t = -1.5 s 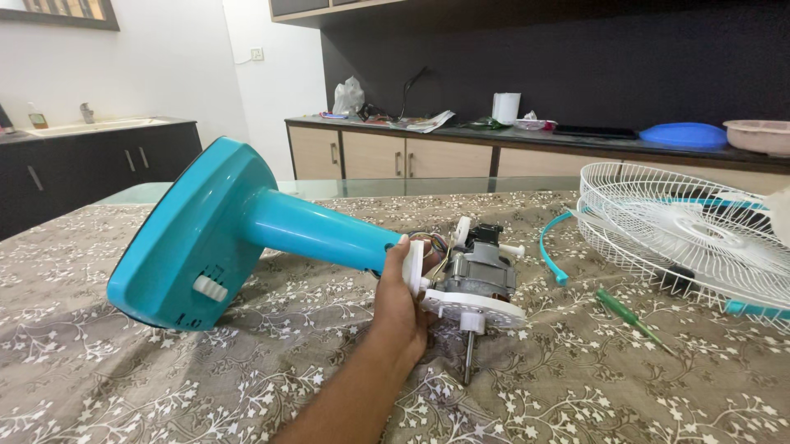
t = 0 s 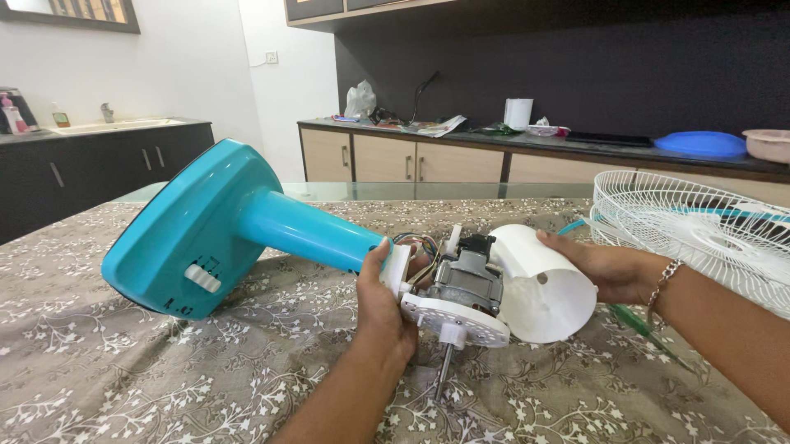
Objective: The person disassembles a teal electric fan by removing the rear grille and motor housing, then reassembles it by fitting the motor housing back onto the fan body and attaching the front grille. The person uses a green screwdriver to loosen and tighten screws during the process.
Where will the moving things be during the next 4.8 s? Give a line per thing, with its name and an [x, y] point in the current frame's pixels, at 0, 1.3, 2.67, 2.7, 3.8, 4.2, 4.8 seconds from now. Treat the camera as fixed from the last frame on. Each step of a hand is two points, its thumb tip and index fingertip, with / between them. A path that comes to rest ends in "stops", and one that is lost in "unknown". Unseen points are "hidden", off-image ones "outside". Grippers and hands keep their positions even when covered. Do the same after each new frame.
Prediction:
teal fan body with motor: [274, 223] [283, 216] [269, 224] [269, 224] [287, 216] [296, 210] [321, 222]
white plastic motor housing: [541, 284] [500, 243] [481, 274] [481, 275] [471, 290] [472, 279] [471, 270]
left hand: [383, 244]/[412, 244] [394, 241]/[425, 246] [372, 224]/[375, 243] [373, 224]/[376, 242] [376, 221]/[391, 242] [381, 222]/[401, 238] [389, 325]/[414, 251]
right hand: [541, 233]/[527, 262] [522, 202]/[533, 213] [528, 215]/[491, 233] [527, 215]/[491, 233] [508, 253]/[484, 219] [506, 261]/[479, 245] [492, 388]/[469, 267]

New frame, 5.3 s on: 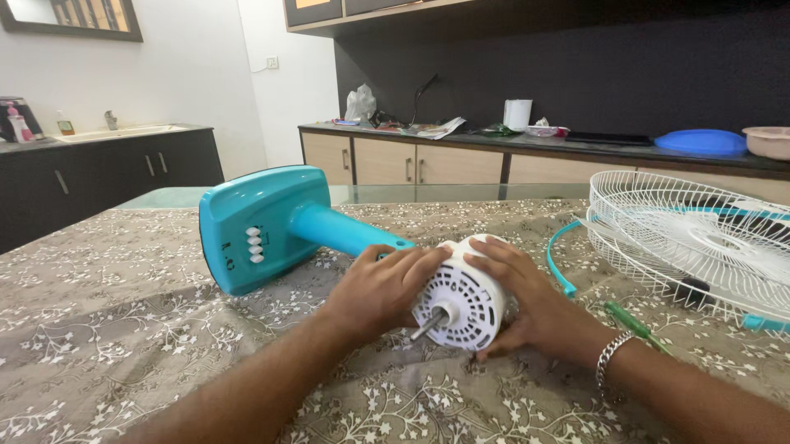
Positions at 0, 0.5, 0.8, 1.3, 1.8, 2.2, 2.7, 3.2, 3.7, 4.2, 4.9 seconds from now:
teal fan body with motor: [321, 227] [278, 239] [280, 245] [284, 246] [283, 247] [284, 245] [290, 235] [291, 237] [280, 237] [285, 222] [227, 253]
white plastic motor housing: [472, 265] [470, 232] [485, 263] [495, 276] [494, 281] [491, 281] [470, 298] [468, 295] [465, 287] [474, 278] [478, 285]
left hand: [434, 331]/[447, 250] [432, 289]/[430, 192] [457, 311]/[443, 212] [485, 333]/[481, 199] [483, 335]/[488, 203] [484, 326]/[484, 205] [482, 325]/[426, 221] [452, 300]/[444, 218] [443, 226]/[440, 218] [375, 268]/[387, 222] [342, 306]/[363, 266]
right hand: [482, 366]/[462, 254] [525, 249]/[497, 189] [497, 322]/[499, 233] [489, 330]/[506, 218] [484, 335]/[507, 231] [487, 324]/[503, 232] [473, 309]/[501, 240] [480, 305]/[500, 255] [478, 305]/[502, 256] [485, 282]/[511, 234] [492, 267]/[507, 219]

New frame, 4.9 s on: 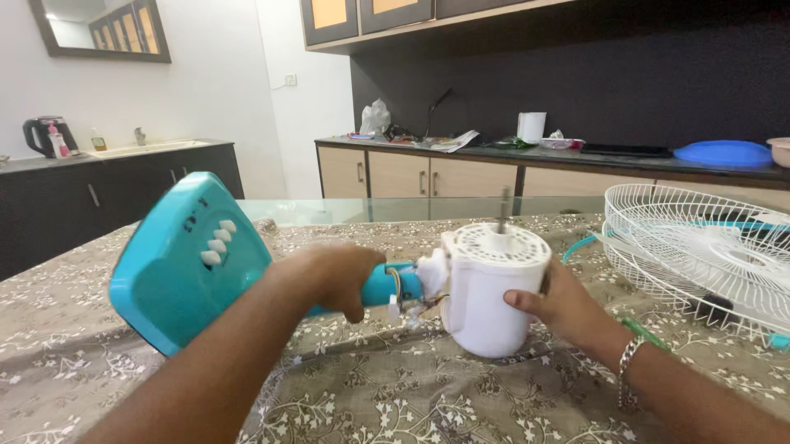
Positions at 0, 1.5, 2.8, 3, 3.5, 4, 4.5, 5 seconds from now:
teal fan body with motor: [247, 265] [280, 305] [275, 309] [279, 305] [283, 299] [284, 292] stops
white plastic motor housing: [491, 302] [497, 305] [506, 283] [508, 291] [490, 296] [485, 298] [482, 290] [480, 292]
white wire rear grille: [738, 254] [738, 254] [738, 254] [738, 254] [738, 254] [738, 254] [738, 254] [733, 214]
left hand: [355, 320]/[376, 281] [473, 296]/[446, 246] [509, 315]/[494, 210] [509, 330]/[497, 223] [503, 319]/[459, 217] [486, 312]/[445, 223] [486, 315]/[446, 230] [479, 311]/[444, 235]
right hand: [505, 284]/[521, 237] [497, 329]/[523, 258] [490, 331]/[525, 250] [492, 329]/[525, 249] [495, 317]/[530, 249] [512, 297]/[523, 252] [699, 272]/[749, 247] [746, 279]/[746, 270]

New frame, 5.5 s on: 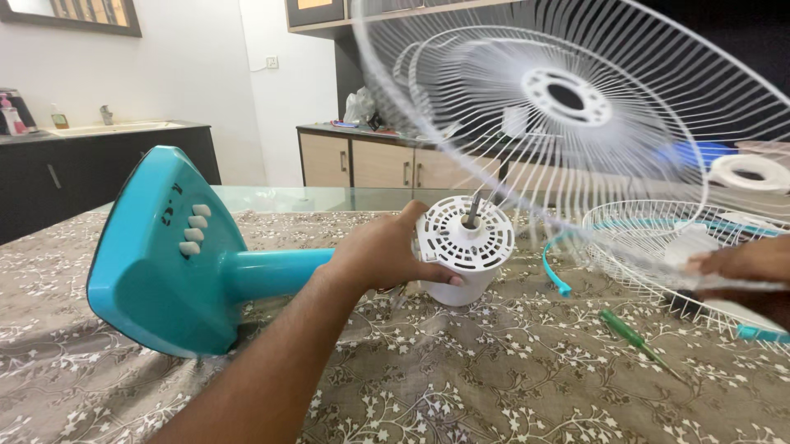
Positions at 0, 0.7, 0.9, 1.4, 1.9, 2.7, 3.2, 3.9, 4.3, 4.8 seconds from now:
teal fan body with motor: [259, 275] [253, 278] [254, 269] [243, 268] [244, 265] [245, 267] [220, 245] [239, 268] stops
white plastic motor housing: [462, 274] [455, 272] [457, 265] [449, 260] [443, 258] [445, 259] [444, 259] [447, 267] stops
white wire rear grille: [564, 105] [468, 205] [474, 211] [453, 213] [446, 213] [446, 213] [446, 213] [448, 221] stops
white plastic lock nut: [750, 174] [639, 295] [622, 291] [576, 281] [561, 275] [518, 180] [469, 166] stops
left hand: [451, 288]/[425, 209] [430, 256]/[410, 204] [430, 241]/[411, 198] [367, 265]/[352, 233] [367, 282]/[339, 243] [358, 284]/[341, 242] [328, 255]/[318, 225] [304, 233]/[297, 226] [426, 232]/[406, 168] [464, 254]/[449, 185]
right hand: [692, 293]/[685, 277] [661, 375]/[630, 356] [650, 364]/[624, 343] [606, 345]/[586, 331] [578, 267]/[553, 273] [498, 206]/[506, 189] [443, 174]/[450, 175] [440, 182]/[451, 187] stops

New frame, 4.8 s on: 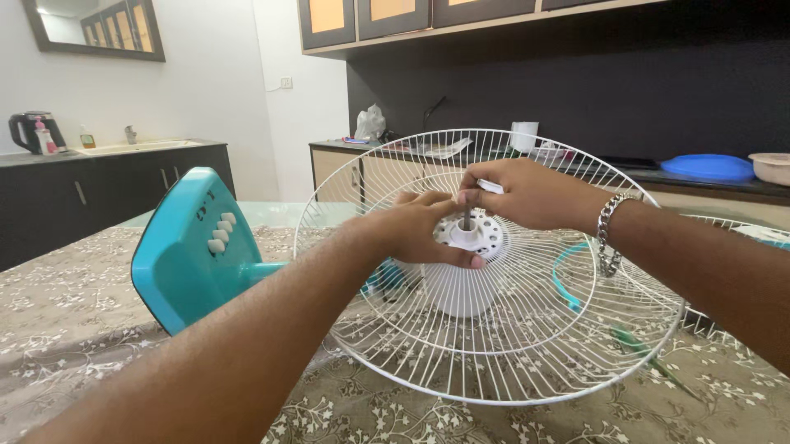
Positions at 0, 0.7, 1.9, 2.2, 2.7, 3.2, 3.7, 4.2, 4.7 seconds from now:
white plastic lock nut: [489, 186] [501, 166] [468, 225] stops
right hand: [461, 199]/[468, 201] [498, 163]/[493, 148] [476, 248]/[472, 217] [467, 249]/[485, 218] [470, 252]/[486, 219] [473, 250]/[493, 222] [468, 245]/[506, 226] [473, 256]/[479, 213] [473, 253]/[485, 218]

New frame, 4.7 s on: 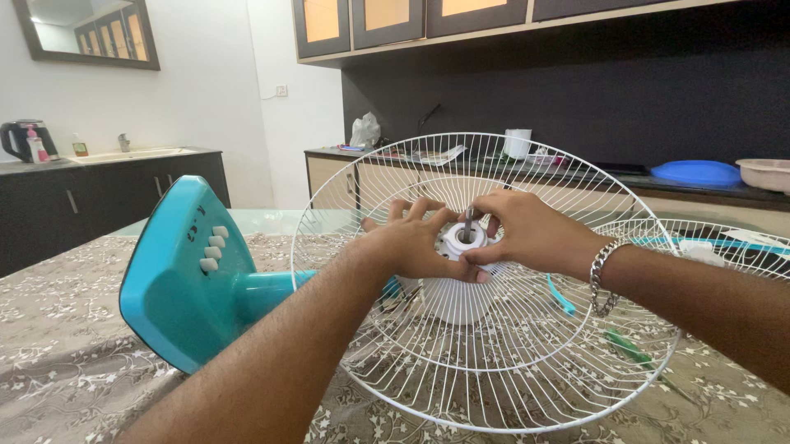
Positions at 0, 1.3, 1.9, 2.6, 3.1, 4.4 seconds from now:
right hand: [468, 261]/[478, 226] [461, 248]/[499, 241] [470, 246]/[501, 239] [470, 251]/[474, 237] [459, 249]/[467, 221] [465, 241]/[490, 220]

